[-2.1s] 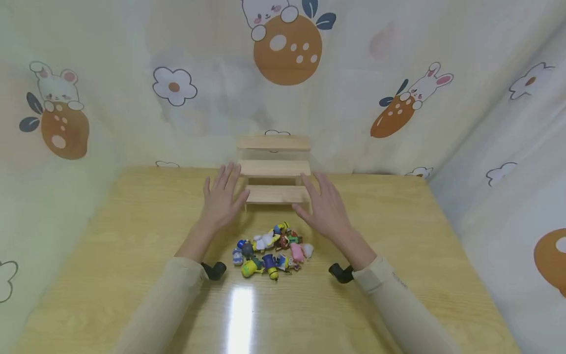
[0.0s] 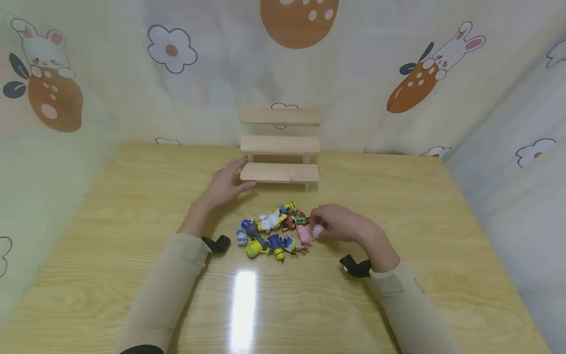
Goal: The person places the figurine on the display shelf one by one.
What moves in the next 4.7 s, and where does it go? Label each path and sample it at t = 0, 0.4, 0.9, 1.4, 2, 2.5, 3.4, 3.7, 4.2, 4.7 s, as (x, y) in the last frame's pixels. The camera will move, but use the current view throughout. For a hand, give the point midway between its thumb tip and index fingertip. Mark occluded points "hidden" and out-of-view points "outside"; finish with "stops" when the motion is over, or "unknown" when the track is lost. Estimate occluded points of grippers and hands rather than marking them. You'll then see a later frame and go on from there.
small white round figurine: (317, 231) (313, 206) (320, 189) (320, 195) (312, 189) (281, 145) (259, 110) (248, 113) stops
right hand: (324, 229) (318, 205) (328, 185) (324, 193) (320, 185) (289, 145) (262, 110) stops

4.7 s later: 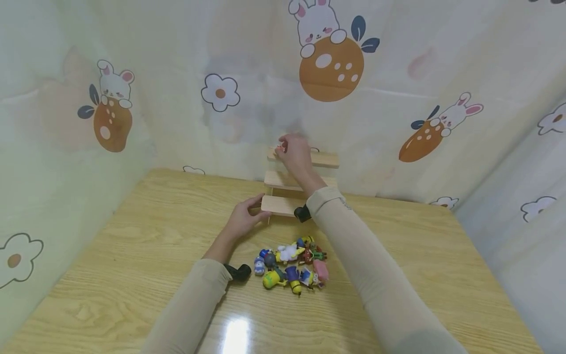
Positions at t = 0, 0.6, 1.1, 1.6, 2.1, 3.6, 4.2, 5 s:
right hand: (287, 146) (287, 144) (302, 145) (316, 156) (297, 146) (285, 148) (289, 144) (328, 203)

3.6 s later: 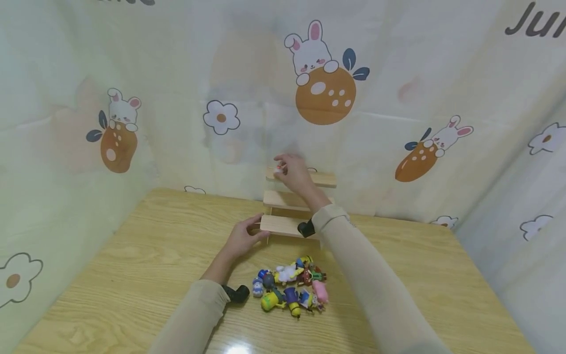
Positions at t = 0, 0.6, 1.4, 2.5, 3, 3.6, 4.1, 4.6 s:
brown raccoon figurine in green shirt: (311, 275) (311, 275) (311, 275) (311, 275) (310, 272) (323, 262) (325, 261) (294, 206)
right hand: (284, 167) (287, 163) (325, 221) (313, 271) (313, 271) (323, 262) (329, 261) (304, 202)

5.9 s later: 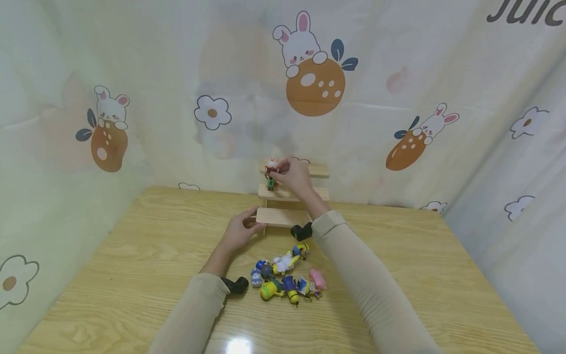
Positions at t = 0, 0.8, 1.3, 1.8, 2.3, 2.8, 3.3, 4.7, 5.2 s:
small yellow and blue minion figurine: (301, 251) (301, 251) (301, 251) (301, 251) (301, 251) (301, 251) (302, 248) (309, 244) (310, 243)
right hand: (284, 172) (286, 170) (299, 169) (317, 220) (317, 233) (313, 248) (309, 247) (312, 243) (314, 242)

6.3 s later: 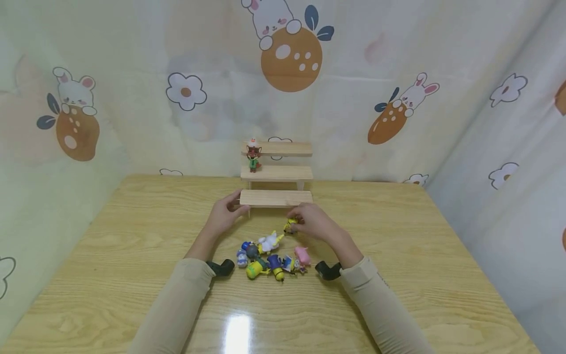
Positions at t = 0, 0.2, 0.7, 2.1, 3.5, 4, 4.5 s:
small yellow and blue minion figurine: (290, 226) (290, 226) (290, 218) (271, 144) stops
right hand: (298, 221) (298, 221) (296, 214) (279, 140) (275, 140) (275, 141) (283, 141)

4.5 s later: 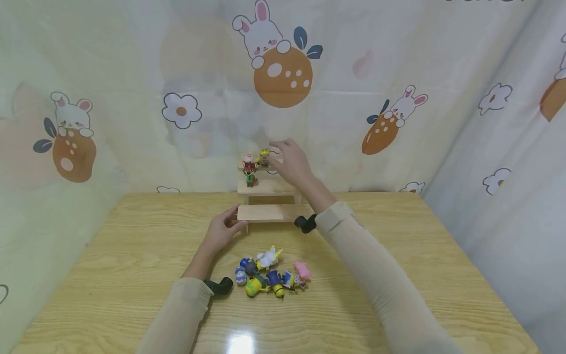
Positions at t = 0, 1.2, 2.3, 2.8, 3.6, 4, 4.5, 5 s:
white and yellow animal figurine: (268, 258) (268, 258) (272, 243) (274, 243) (274, 223) (275, 178) (270, 178) (269, 177)
right hand: (278, 154) (279, 246) (281, 242) (282, 241) (283, 221) (282, 178) (278, 176) (278, 172)

